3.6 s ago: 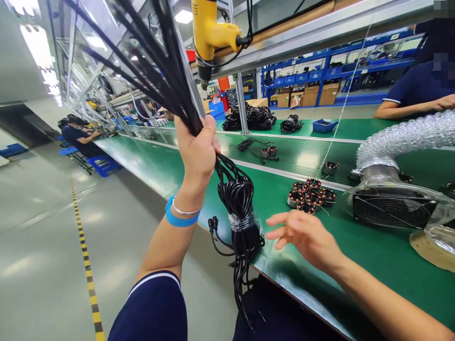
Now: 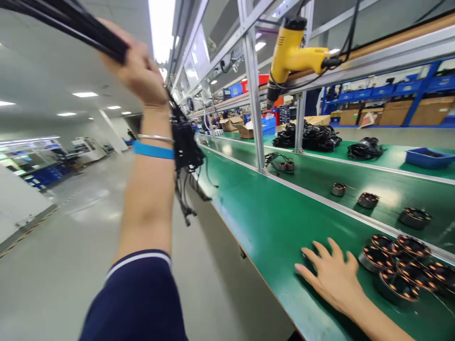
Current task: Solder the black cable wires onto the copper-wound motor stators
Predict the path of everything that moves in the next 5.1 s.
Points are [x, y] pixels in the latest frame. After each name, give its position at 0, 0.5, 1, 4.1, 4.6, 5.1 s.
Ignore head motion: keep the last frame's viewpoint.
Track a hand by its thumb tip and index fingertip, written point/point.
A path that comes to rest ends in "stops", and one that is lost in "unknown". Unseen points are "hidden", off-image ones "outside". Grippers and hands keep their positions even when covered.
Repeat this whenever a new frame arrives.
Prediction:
bundle of black cables: [171, 109] [270, 221] [279, 223] stops
left hand: [145, 57]/[122, 62] [310, 269]/[315, 272] [367, 290]/[370, 275] [439, 334]/[438, 338] outside outside

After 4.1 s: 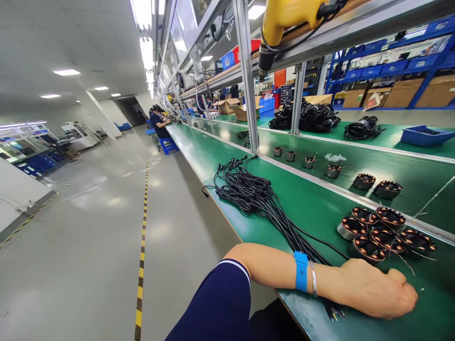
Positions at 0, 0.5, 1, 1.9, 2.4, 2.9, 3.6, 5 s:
copper-wound motor stator: [368, 251] [368, 251] [368, 251] [368, 251] outside outside outside outside
thin solder wire: [434, 199] outside [452, 200] outside outside outside outside [371, 166]
left hand: [397, 288]/[397, 291] outside outside [390, 276]/[404, 283] [425, 324]/[417, 324] outside/[435, 340] outside [286, 223]/[282, 223]

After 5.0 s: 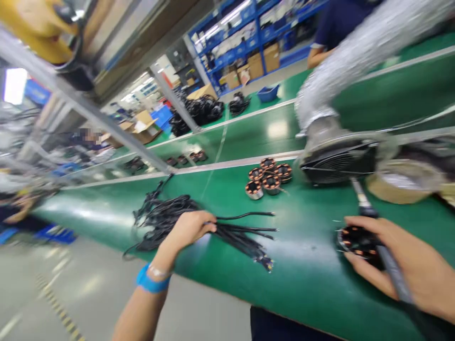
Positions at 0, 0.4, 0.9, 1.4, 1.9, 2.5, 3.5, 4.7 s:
soldering iron: [382, 248] [392, 246] [363, 252] [381, 237] [384, 237] [385, 247] [370, 237] outside
copper-wound motor stator: [358, 242] [374, 241] [365, 235] [356, 229] [354, 233] hidden hidden [361, 228]
black cable: [238, 217] [235, 205] [285, 233] [283, 230] [280, 230] [279, 230] [280, 227] [282, 225]
thin solder wire: [222, 147] [236, 145] [291, 144] [271, 135] [265, 133] [268, 135] [286, 128] [284, 139]
left hand: [218, 226]/[217, 227] [215, 206]/[215, 205] [293, 220]/[297, 226] [342, 222]/[327, 243] [340, 227]/[332, 242] [337, 221]/[325, 233] [332, 225]/[322, 231] [327, 219]/[323, 226]
right hand: [352, 247]/[345, 222] [360, 251]/[358, 218] [334, 234]/[327, 233] [343, 234]/[344, 214] [344, 230]/[343, 213] [343, 232]/[344, 219] [347, 223]/[332, 214] [404, 222]/[394, 220]

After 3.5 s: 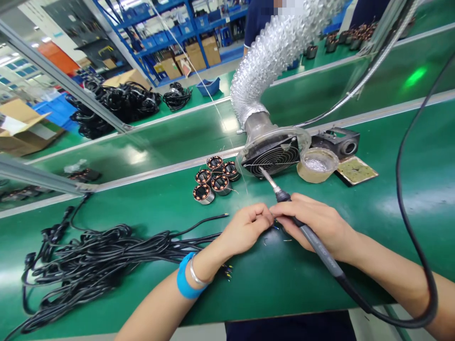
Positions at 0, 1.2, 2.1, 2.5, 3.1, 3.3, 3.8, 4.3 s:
soldering iron: [300, 225] [349, 215] [347, 242] [344, 234] [297, 221] [297, 224] [311, 218] [357, 227]
copper-wound motor stator: hidden [293, 221] [293, 221] [293, 221] [279, 218] [282, 221] [292, 224] [295, 224]
thin solder wire: [222, 128] [223, 139] [224, 140] [222, 140] [223, 139] [219, 139] [208, 141] [207, 143]
right hand: [284, 216]/[271, 212] [319, 206]/[313, 207] [322, 233]/[306, 222] [317, 228]/[303, 210] [280, 212]/[266, 209] [284, 216]/[267, 210] [289, 215]/[281, 202] [331, 221]/[315, 210]

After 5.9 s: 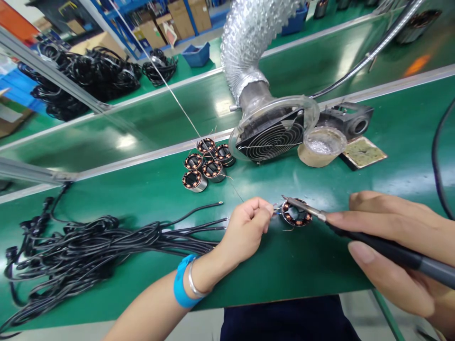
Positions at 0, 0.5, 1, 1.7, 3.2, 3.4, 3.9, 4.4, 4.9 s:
soldering iron: [377, 244] [346, 219] [328, 221] [312, 228] [377, 262] [372, 273] [381, 265] [377, 233] [320, 220]
black cable: [233, 227] [231, 230] [229, 230] [228, 231] [230, 232] [230, 232] [231, 231] [232, 232] [251, 240]
right hand: [344, 240]/[326, 227] [309, 202]/[299, 196] [292, 212]/[285, 212] [292, 225]/[284, 215] [344, 245]/[328, 239] [343, 255]/[327, 245] [353, 250]/[336, 243] [328, 213]/[328, 200] [295, 211]/[290, 210]

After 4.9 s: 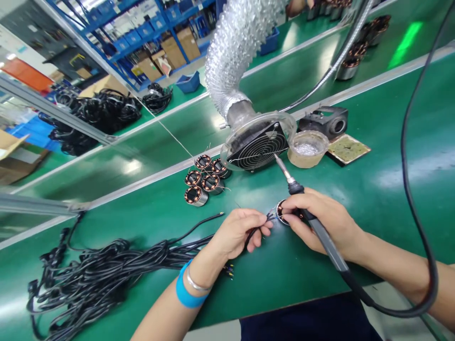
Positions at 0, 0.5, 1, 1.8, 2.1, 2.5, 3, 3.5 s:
soldering iron: [311, 218] [310, 217] [311, 220] [308, 214] [307, 232] [330, 242] [312, 220] [313, 222]
copper-wound motor stator: [288, 212] [287, 212] [287, 211] [288, 217] [284, 234] [306, 241] [322, 280] [322, 280]
copper-wound motor stator: [210, 184] [210, 184] [210, 184] [210, 184] [210, 184] [211, 187] [286, 219] [290, 219]
black cable: [245, 243] [238, 234] [238, 236] [240, 234] [237, 263] [245, 273] stops
thin solder wire: [181, 145] [191, 135] [175, 144] [188, 141] [194, 141] [199, 134] [231, 145] [198, 145]
left hand: [271, 216]/[271, 226] [278, 211]/[272, 221] [270, 207]/[265, 221] [275, 216]/[274, 226] [291, 254]/[286, 231] [214, 196]/[212, 185] [247, 216]/[256, 200] [277, 207]/[268, 225]
right hand: [289, 212]/[283, 212] [288, 212]/[282, 211] [290, 214]/[281, 212] [283, 214]/[275, 203] [288, 219]/[277, 217] [301, 246]/[298, 227] [296, 223]/[284, 211] [290, 227]/[285, 212]

